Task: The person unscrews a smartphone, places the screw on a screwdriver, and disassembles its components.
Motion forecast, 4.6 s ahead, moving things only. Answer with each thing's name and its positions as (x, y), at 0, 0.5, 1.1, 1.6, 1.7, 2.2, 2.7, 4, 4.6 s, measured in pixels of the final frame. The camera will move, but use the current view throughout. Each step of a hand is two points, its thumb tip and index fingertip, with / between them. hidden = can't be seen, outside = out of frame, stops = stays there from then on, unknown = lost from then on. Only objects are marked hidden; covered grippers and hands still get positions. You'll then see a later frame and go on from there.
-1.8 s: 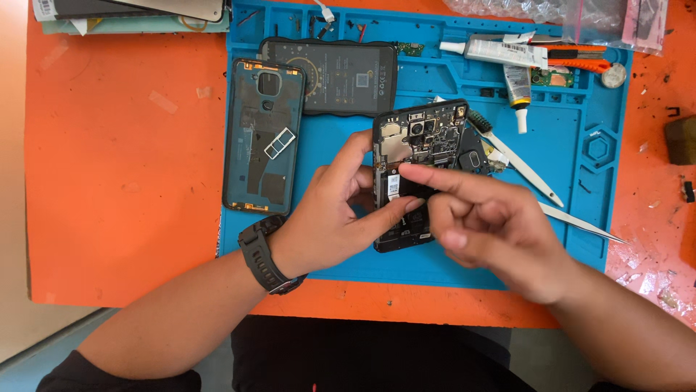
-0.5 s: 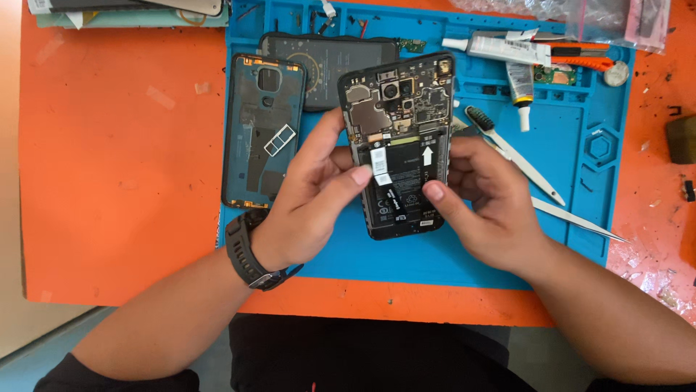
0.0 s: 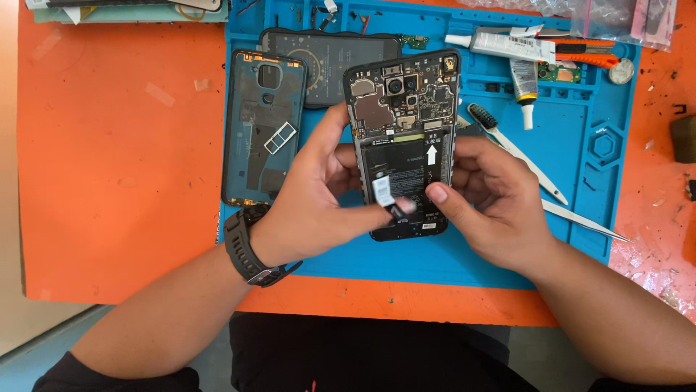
opened black smartphone: (405, 147) (408, 150) (394, 141) (390, 137) (394, 143) (388, 145) (394, 148) (397, 153) (389, 147)
phone motherboard: (402, 96) (413, 106) (393, 92) (388, 89) (395, 96) (388, 95) (397, 108) (401, 116) (390, 102)
left hand: (399, 208)/(384, 104) (410, 217)/(389, 106) (406, 204)/(372, 94) (397, 183)/(369, 90) (399, 188)/(371, 91) (410, 205)/(375, 95) (411, 224)/(368, 91) (409, 232)/(369, 96) (399, 187)/(372, 93)
right hand: (436, 192)/(431, 155) (423, 200)/(443, 134) (427, 203)/(431, 184) (423, 200)/(443, 135) (426, 199)/(470, 115) (423, 232)/(433, 163) (408, 224)/(406, 176) (408, 224)/(408, 181) (401, 225)/(411, 167)

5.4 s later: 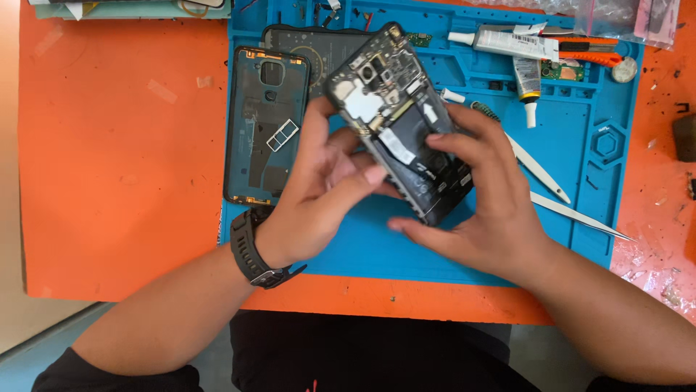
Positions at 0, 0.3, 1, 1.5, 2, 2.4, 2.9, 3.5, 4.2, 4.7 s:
opened black smartphone: (400, 125) (437, 132) (409, 147) (409, 149) (442, 128) (423, 123) (390, 126) (354, 125) stops
phone motherboard: (376, 78) hidden hidden hidden hidden hidden (458, 86) (458, 86) (497, 58) (514, 66)
white glue tube: (511, 44) (511, 44) (511, 44) (511, 44) (511, 44) (511, 44) (511, 44) (511, 44) (467, 26) (522, 47)
left hand: (381, 167)/(363, 103) (409, 197)/(385, 102) (398, 169)/(391, 145) (400, 172)/(398, 138) (403, 173)/(395, 111) (400, 161)/(404, 129) (425, 207)/(416, 104) (367, 171)/(387, 105) (364, 166)/(387, 99) (363, 166)/(392, 103)
right hand: (394, 226)/(433, 140) (458, 218)/(461, 155) (417, 209)/(401, 159) (418, 209)/(399, 168) (426, 200)/(413, 162) (420, 187)/(405, 146) (406, 243)/(398, 162) (465, 150)/(492, 120) (542, 61)/(526, 76) (560, 79)/(537, 93)

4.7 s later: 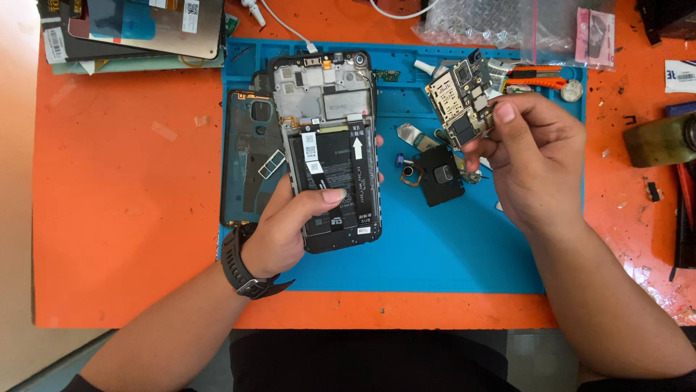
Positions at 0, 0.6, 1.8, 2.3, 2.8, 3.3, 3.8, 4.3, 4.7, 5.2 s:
opened black smartphone: (328, 151) (364, 233) (364, 248) stops
phone motherboard: (461, 99) (490, 83) (418, 131) (408, 121) (407, 124) (424, 134) (392, 129) (407, 140) (397, 131) (397, 157)
left hand: (338, 189)/(362, 134) (374, 272)/(380, 190) (381, 140)/(376, 133) (382, 142)/(369, 134) (402, 168)/(391, 155) (393, 162)/(368, 163) (366, 142)/(362, 138) (389, 170)/(388, 142) (380, 154)/(378, 157) (359, 152)/(383, 145)
right hand: (502, 107)/(486, 119) (526, 101)/(508, 109) (451, 162)/(457, 127) (437, 135)/(448, 122) (404, 195)/(412, 124) (439, 155)/(421, 173) (436, 160)/(430, 137) (434, 163)/(442, 146) (433, 162)/(451, 140) (427, 172)/(460, 135)

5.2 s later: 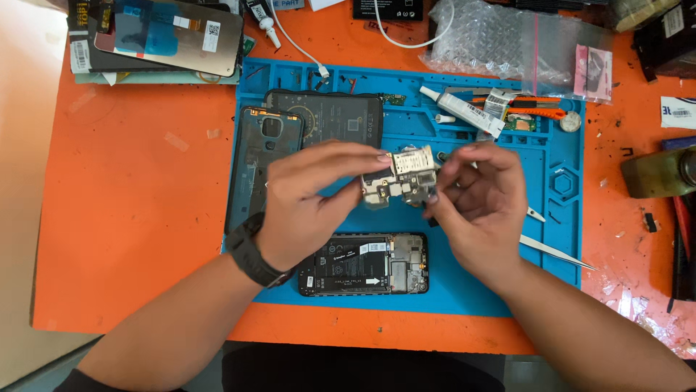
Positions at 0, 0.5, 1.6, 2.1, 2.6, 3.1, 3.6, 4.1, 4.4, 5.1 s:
phone motherboard: (399, 177) (409, 165) (410, 185) (352, 194) (391, 192) (409, 165) (398, 165) (396, 158) (408, 175) (413, 175)
left hand: (362, 171)/(386, 166) (390, 182)/(380, 190) (408, 247)/(411, 149) (305, 204)/(394, 184) (408, 243)/(390, 157) (385, 182)/(375, 158) (386, 184)/(378, 164) (384, 182)/(375, 159) (398, 194)/(392, 179) (405, 206)/(400, 184)
right hand: (428, 192)/(461, 159) (430, 185)/(448, 162) (400, 250)/(443, 216) (412, 238)/(442, 217) (399, 244)/(414, 213) (431, 189)/(436, 182) (428, 192)/(432, 180) (417, 200)/(422, 184) (412, 200)/(416, 181) (412, 187)/(418, 183)

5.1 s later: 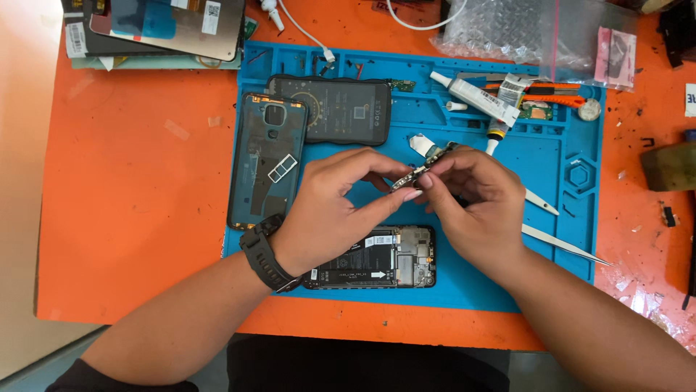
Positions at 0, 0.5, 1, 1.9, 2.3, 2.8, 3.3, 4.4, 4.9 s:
phone motherboard: (423, 167) (423, 165) (424, 159) (408, 144) (385, 120) (386, 123) (397, 132) (413, 168) (415, 164)
small camera module: hidden hidden hidden (441, 172) (420, 170) (393, 191) (365, 211) stops
left hand: (414, 199)/(410, 176) (417, 198)/(409, 177) (416, 191)/(410, 171) (397, 170)/(389, 158) (379, 145)/(369, 140) (376, 149)/(359, 135) (387, 154)/(378, 139) (405, 186)/(398, 177) (409, 192)/(402, 179)
right hand: (421, 179)/(427, 175) (422, 176)/(426, 171) (420, 179)/(424, 177) (446, 173)/(447, 167) (423, 179)/(419, 161) (372, 216)/(366, 208) (414, 183)/(419, 172) (411, 185)/(418, 175) (415, 179)/(421, 178)

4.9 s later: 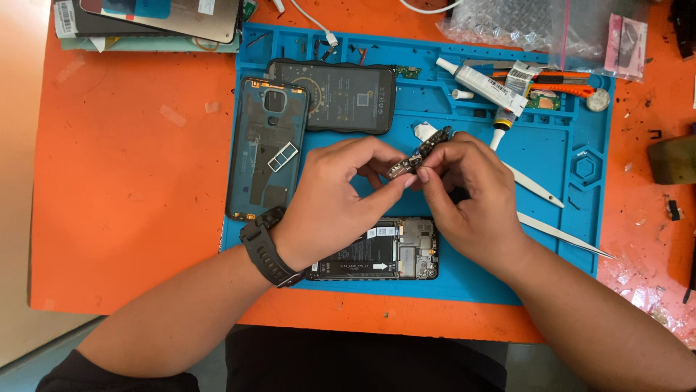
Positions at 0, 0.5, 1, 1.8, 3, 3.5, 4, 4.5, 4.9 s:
phone motherboard: (420, 154) (422, 150) (411, 132) (401, 115) (430, 139) (430, 138) (424, 162) (366, 138) (385, 149)
small camera module: hidden hidden (422, 172) (373, 194) (379, 189) (379, 189) (379, 189) hidden hidden
left hand: (413, 182)/(406, 169) (413, 181)/(410, 157) (396, 164)/(394, 134) (385, 144)/(383, 120) (397, 155)/(378, 122) (399, 153)/(384, 108) (428, 228)/(418, 112) (332, 113)/(419, 133) (346, 156)/(424, 134)
right hand: (419, 169)/(425, 168) (423, 171)/(429, 161) (424, 176)/(430, 168) (381, 205)/(373, 191) (440, 155)/(477, 119) (447, 152)/(480, 112) (415, 205)/(442, 173) (423, 201)/(439, 179) (431, 198)/(444, 180)

